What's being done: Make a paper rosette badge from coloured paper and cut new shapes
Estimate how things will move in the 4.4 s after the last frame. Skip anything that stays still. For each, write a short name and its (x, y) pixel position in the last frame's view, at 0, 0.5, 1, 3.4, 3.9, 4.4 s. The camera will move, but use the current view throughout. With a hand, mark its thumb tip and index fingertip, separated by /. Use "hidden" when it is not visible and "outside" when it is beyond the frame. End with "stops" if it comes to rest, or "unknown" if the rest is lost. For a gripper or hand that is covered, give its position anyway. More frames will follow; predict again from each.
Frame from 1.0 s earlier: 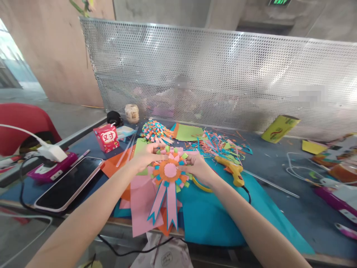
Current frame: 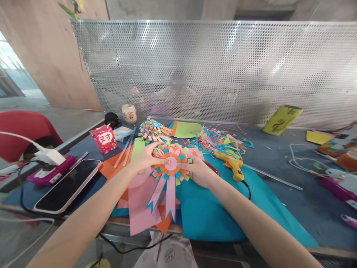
large paper rosette with pink centre and orange ring: (171, 164) (171, 163) (175, 162) (167, 151) stops
left hand: (169, 164)/(165, 143) (169, 163)/(165, 143) (172, 162)/(164, 143) (163, 148)/(156, 141) stops

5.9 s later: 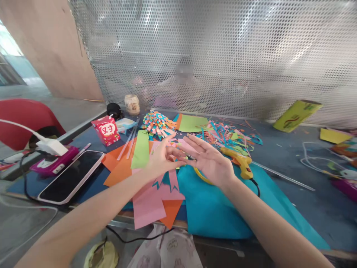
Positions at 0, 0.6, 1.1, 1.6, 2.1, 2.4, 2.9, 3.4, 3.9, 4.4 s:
left hand: (187, 163)/(177, 134) (182, 155)/(179, 135) (178, 156)/(188, 149) (173, 145)/(172, 142) (179, 152)/(182, 151) (181, 156)/(185, 151) (176, 151)/(178, 150) (182, 159)/(189, 148) (173, 146)/(175, 138) (163, 142)/(161, 140)
right hand: (202, 152)/(190, 136) (206, 156)/(189, 139) (206, 159)/(186, 145) (204, 153)/(189, 142) (212, 141)/(181, 154) (217, 141)/(183, 155) (208, 143)/(178, 156) (187, 160)/(179, 160) (185, 160)/(181, 162) (195, 156)/(200, 173)

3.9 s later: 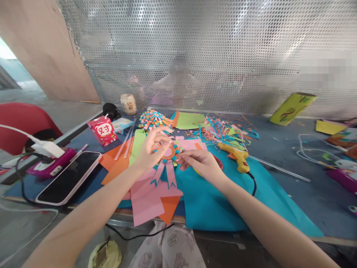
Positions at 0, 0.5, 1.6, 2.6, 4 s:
left hand: (169, 143)/(171, 135) (160, 140)/(158, 138) (164, 148)/(158, 144) (164, 147)/(159, 140) outside
right hand: (182, 157)/(178, 159) (191, 152)/(197, 168) (190, 183)/(181, 169) (193, 215)/(197, 224) (176, 157)/(175, 145)

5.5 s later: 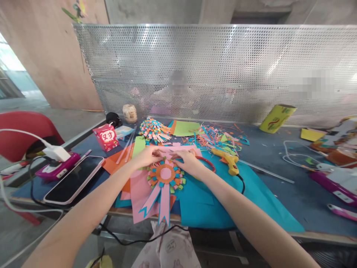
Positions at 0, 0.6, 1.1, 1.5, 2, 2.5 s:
large paper rosette with pink centre and orange ring: (166, 173) (166, 163) (168, 157) (168, 156) (169, 156) (166, 157)
left hand: (164, 159)/(166, 154) (165, 148)/(162, 142) (167, 154)/(161, 144) (167, 152)/(161, 143) (166, 150)/(161, 144) (164, 147)/(156, 138)
right hand: (174, 162)/(170, 156) (170, 163)/(170, 154) (171, 161)/(176, 157) stops

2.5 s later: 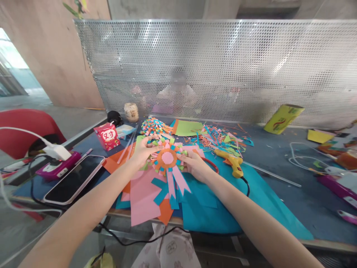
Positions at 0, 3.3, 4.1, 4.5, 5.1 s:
large paper rosette with pink centre and orange ring: (167, 158) (193, 131) (197, 130) stops
small paper rosette with pink centre and blue ring: hidden (158, 122) (159, 124) (156, 130) (156, 123)
left hand: (165, 147)/(158, 137) (166, 127)/(157, 116) (159, 133)/(160, 119) (158, 137)/(158, 123) (160, 134)/(159, 120)
right hand: (175, 156)/(178, 156) (197, 142)/(200, 138) (201, 141)/(204, 137) stops

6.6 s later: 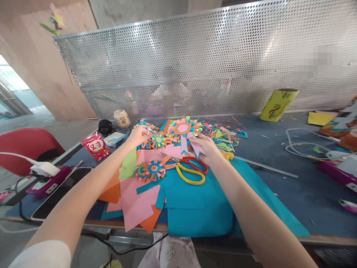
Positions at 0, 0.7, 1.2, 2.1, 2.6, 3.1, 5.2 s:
large paper rosette with pink centre and orange ring: (183, 128) (185, 123) (175, 127) (186, 123) (171, 122) (171, 131) (171, 131)
small paper rosette with pink centre and blue ring: (154, 168) (154, 168) (154, 168) (154, 168) (154, 168) (154, 169) (143, 170)
small paper rosette with green centre: (158, 139) (147, 131) (147, 157) (147, 157) (147, 157) (147, 156) hidden
left hand: (151, 136)/(148, 128) (138, 128)/(137, 124) (145, 142)/(140, 135) (145, 142)/(139, 134) (143, 141)/(137, 135) (148, 157)/(142, 154) unknown
right hand: (187, 139)/(190, 136) (190, 135)/(192, 131) (182, 142)/(183, 135) (193, 137)/(194, 131) (176, 118)/(177, 120) (149, 177)/(148, 163) (143, 173)/(135, 163)

